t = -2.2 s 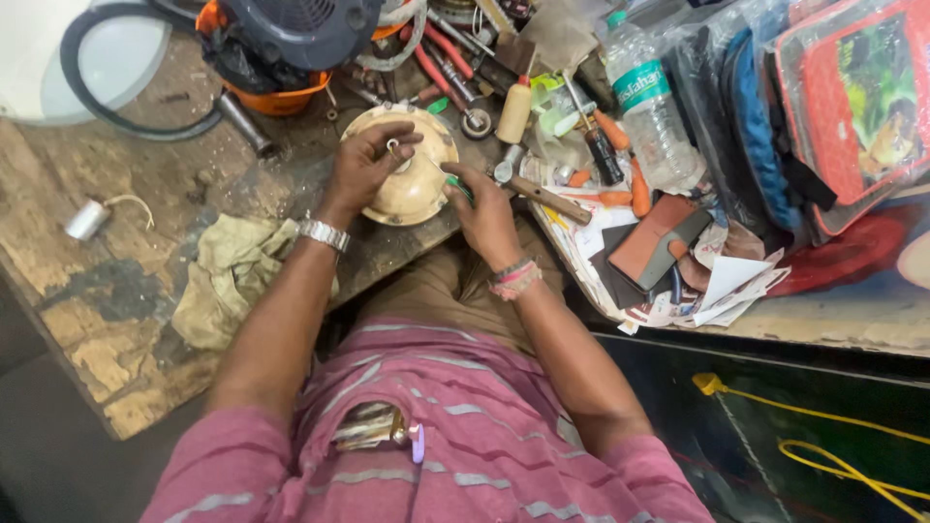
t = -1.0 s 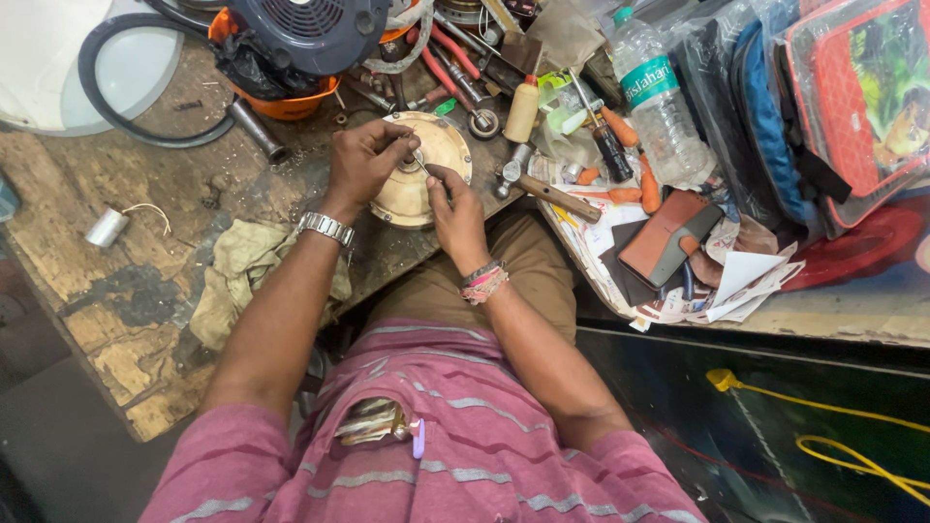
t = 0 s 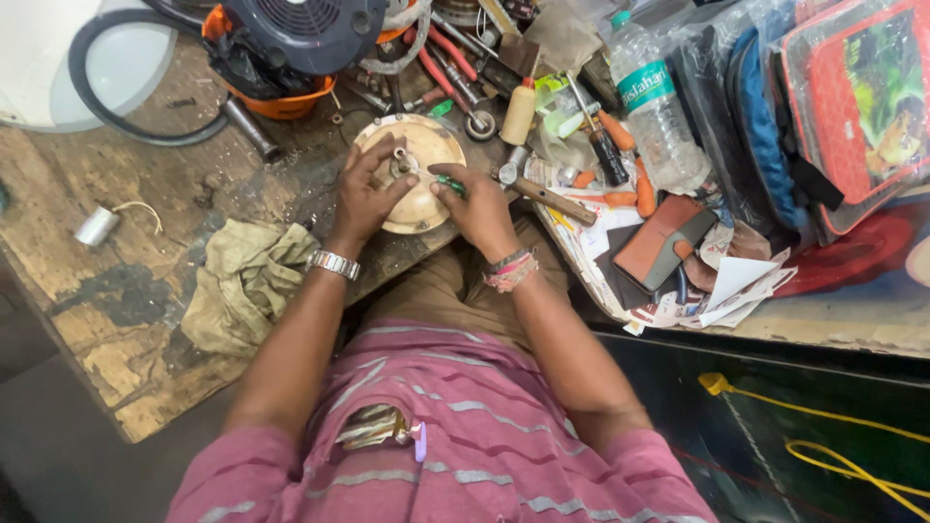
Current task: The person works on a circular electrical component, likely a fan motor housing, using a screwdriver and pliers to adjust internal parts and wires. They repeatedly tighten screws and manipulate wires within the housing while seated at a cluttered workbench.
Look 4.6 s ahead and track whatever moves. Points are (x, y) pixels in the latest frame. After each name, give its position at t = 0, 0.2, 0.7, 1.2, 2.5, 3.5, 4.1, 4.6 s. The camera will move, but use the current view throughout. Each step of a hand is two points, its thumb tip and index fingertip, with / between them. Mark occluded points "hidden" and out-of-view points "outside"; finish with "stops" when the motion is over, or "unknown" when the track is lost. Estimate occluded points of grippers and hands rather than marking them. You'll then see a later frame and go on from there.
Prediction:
small green-handled screwdriver: (446, 180) (443, 199) (427, 188) (434, 174) (436, 178) (435, 182) (435, 199) (439, 209)
left hand: (415, 178)/(401, 141) (420, 192)/(401, 138) (413, 190)/(399, 137) (417, 196)/(410, 142) (395, 93)/(457, 111) (369, 104)/(435, 97) (413, 170)/(423, 149) (426, 164)/(429, 153)
right hand: (434, 187)/(434, 167) (433, 204)/(438, 194) (420, 195)/(420, 177) (441, 183)/(426, 167) (431, 184)/(432, 191) (429, 186)/(425, 174) (430, 207)/(426, 188) (431, 209)/(435, 189)

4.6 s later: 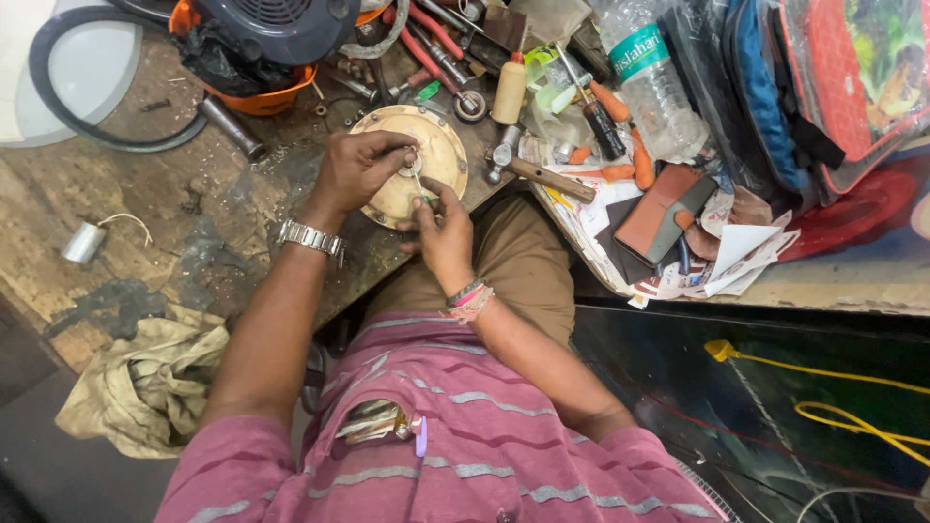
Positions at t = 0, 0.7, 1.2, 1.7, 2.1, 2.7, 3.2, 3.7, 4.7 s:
small green-handled screwdriver: (427, 199) (434, 176) (431, 163) (434, 154) (429, 169) (421, 192) (436, 191) (437, 196) (431, 169)
left hand: (409, 154)/(412, 142) (416, 146)/(420, 116) (390, 101)/(439, 98) (377, 92)/(440, 99) (390, 172)/(392, 155) (403, 202)/(393, 186) (411, 156)/(411, 142) (414, 155)/(408, 140) (392, 102)/(425, 93)
right hand: (419, 200)/(422, 179) (430, 183)/(425, 166) (436, 172)/(431, 165) (428, 165)/(424, 153) (438, 181)/(414, 158) (437, 205)/(416, 193) (432, 200)/(432, 188) (432, 196)/(433, 178) (436, 173)/(429, 163)

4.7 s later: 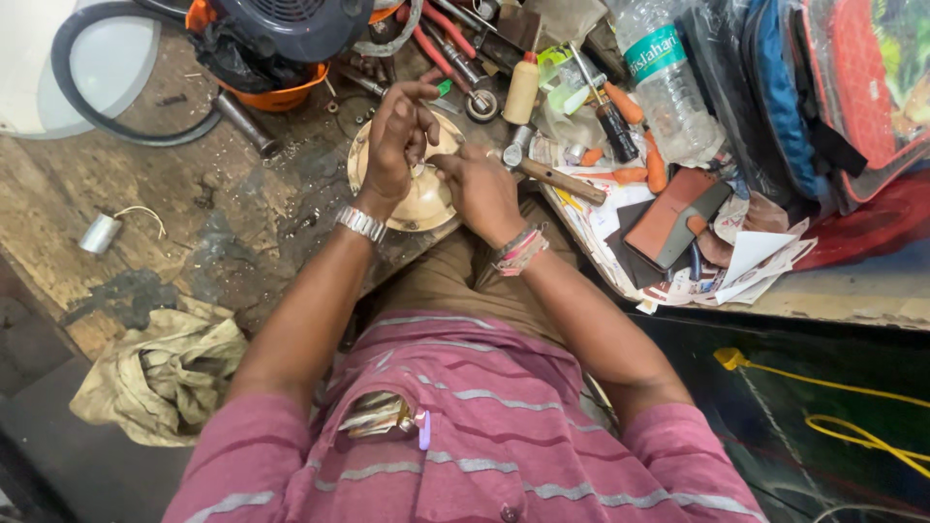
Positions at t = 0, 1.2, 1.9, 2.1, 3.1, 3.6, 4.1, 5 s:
round cream fan motor housing: (408, 170) (439, 229) (449, 304) (447, 283) (419, 192) (407, 200) (415, 193) (416, 195)
small green-handled screwdriver: (437, 170) (516, 236) (517, 290) (518, 266) (459, 152) (445, 149) (431, 145) (442, 177)
left hand: (400, 103)/(432, 94) (388, 207)/(374, 206) (448, 262)/(457, 254) (439, 219)/(448, 233) (421, 122)/(429, 130) (423, 120)/(429, 131) (415, 114)/(421, 128) (424, 150)/(423, 145)
right hand: (443, 174)/(436, 163) (505, 219)/(492, 213) (505, 277)/(497, 283) (507, 244)/(502, 257) (450, 169)/(447, 154) (429, 174)/(432, 163) (440, 157)/(434, 146) (439, 187)/(434, 164)

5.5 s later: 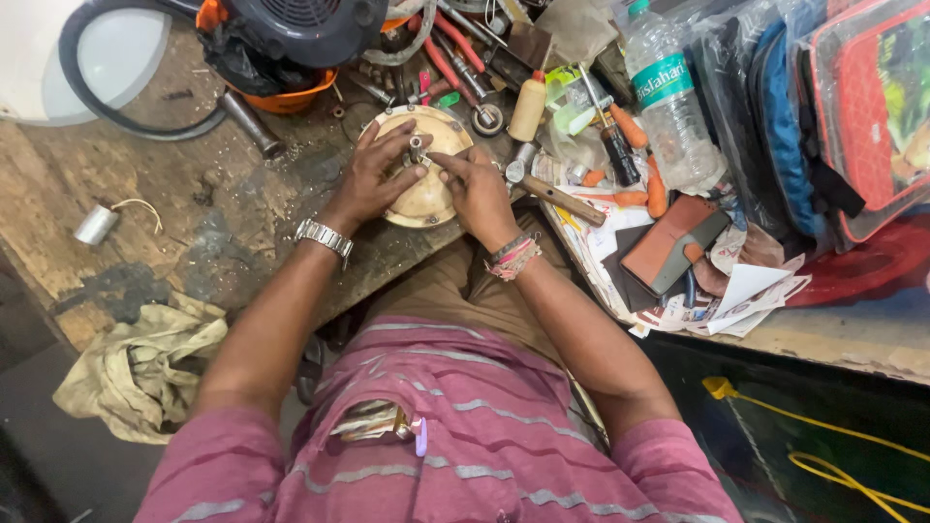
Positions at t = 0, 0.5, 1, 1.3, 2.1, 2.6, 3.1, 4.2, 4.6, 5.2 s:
round cream fan motor housing: (416, 167) (415, 167) (411, 170) (412, 171) (412, 170) (415, 169) (416, 174) (423, 166) (420, 161) (429, 146)
left hand: (424, 173)/(426, 136) (425, 162)/(430, 129) (393, 77)/(449, 100) (396, 74)/(453, 111) (397, 74)/(458, 97) (397, 72)/(458, 98) (406, 68)/(462, 110) (416, 157)/(424, 138) (414, 171)/(412, 154) (401, 162)/(396, 124)
right hand: (444, 176)/(432, 153) (446, 178)/(434, 156) (454, 180)/(435, 161) (450, 176)/(438, 165) (450, 176)/(435, 158) (441, 174)/(433, 166) (444, 169)/(440, 176) (449, 163)/(451, 143) (452, 177)/(433, 157) (454, 225)/(444, 217)

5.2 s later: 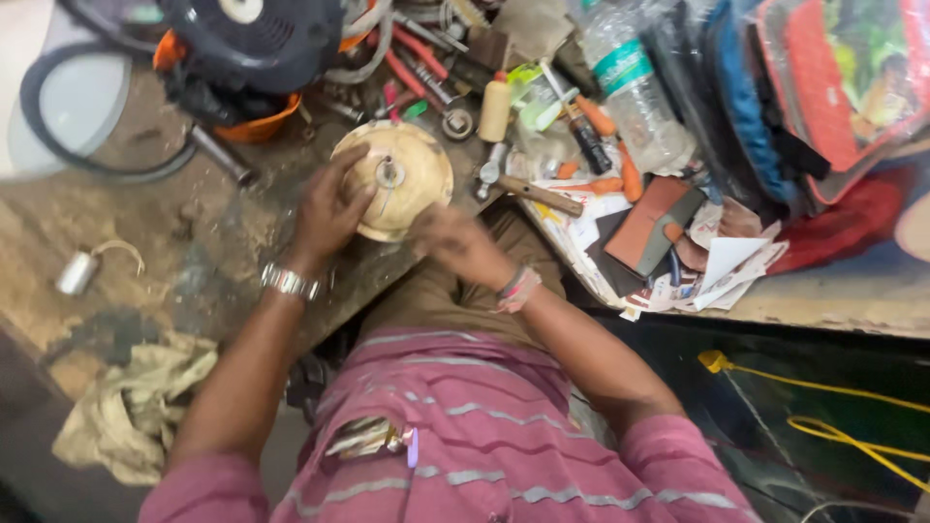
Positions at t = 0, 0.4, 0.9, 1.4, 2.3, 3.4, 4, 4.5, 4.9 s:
round cream fan motor housing: (392, 179) (392, 194) (395, 194) (392, 195) (385, 198) (393, 193) stops
small green-handled screwdriver: (417, 202) (421, 210) (411, 214) (417, 201) (411, 188) (405, 217) (407, 215) (416, 187) (415, 186)
left hand: (367, 198)/(358, 162) (389, 179)/(390, 166) (392, 176)/(393, 165) (390, 177)/(393, 168) (349, 112)/(421, 118) (387, 176)/(387, 164) (391, 179)/(392, 168) (394, 175)/(390, 146) (384, 128)/(420, 126)
right hand: (425, 252)/(413, 245) (417, 215)/(417, 201) (404, 221)/(408, 206) (419, 205)/(414, 188) (428, 196)/(406, 182) (400, 223)/(398, 212) (398, 215)/(399, 206) (422, 198)/(413, 180) (433, 200)/(411, 184)

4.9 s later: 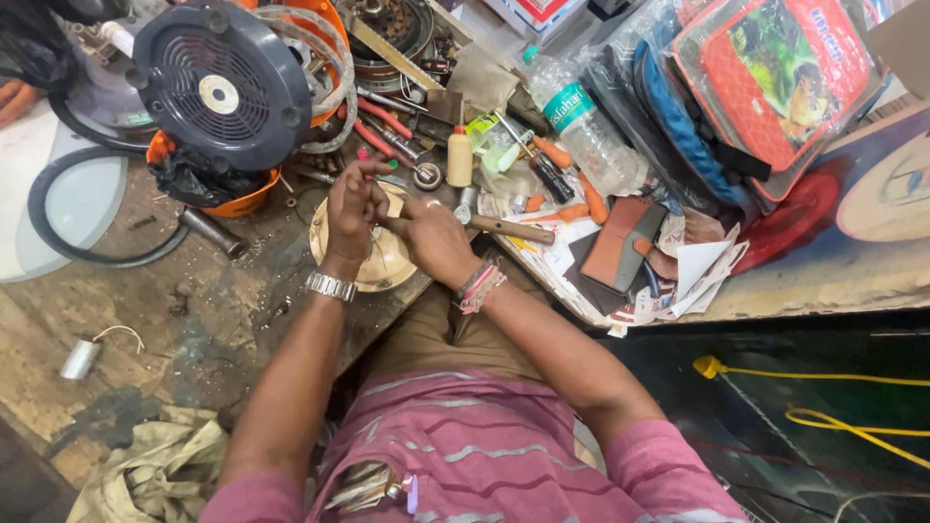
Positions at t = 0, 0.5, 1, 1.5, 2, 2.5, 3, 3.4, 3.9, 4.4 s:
round cream fan motor housing: (369, 237) (370, 239) (378, 239) (377, 240) (381, 243) (374, 244) (372, 245) (369, 244) (375, 264) (377, 256)
small green-handled screwdriver: (389, 227) (390, 234) (395, 236) (395, 229) (387, 233) (379, 237) (375, 242) (375, 245) (364, 344) (454, 316)
left hand: (351, 177)/(387, 171) (336, 187)/(386, 169) (340, 181)/(391, 169) (339, 181)/(392, 171) (326, 177)/(392, 179) (331, 199)/(347, 198) (346, 233)/(348, 226) (346, 241)/(351, 227) (346, 251)/(353, 241) (364, 273)/(362, 265)
right hand: (408, 238)/(386, 225) (403, 244)/(386, 230) (399, 238)/(388, 236) (415, 237)/(389, 224) (409, 222)/(388, 223) (401, 246)/(377, 234) (393, 253)/(369, 236) (396, 258)/(371, 241) (385, 337)/(368, 332) (457, 321)/(452, 319)

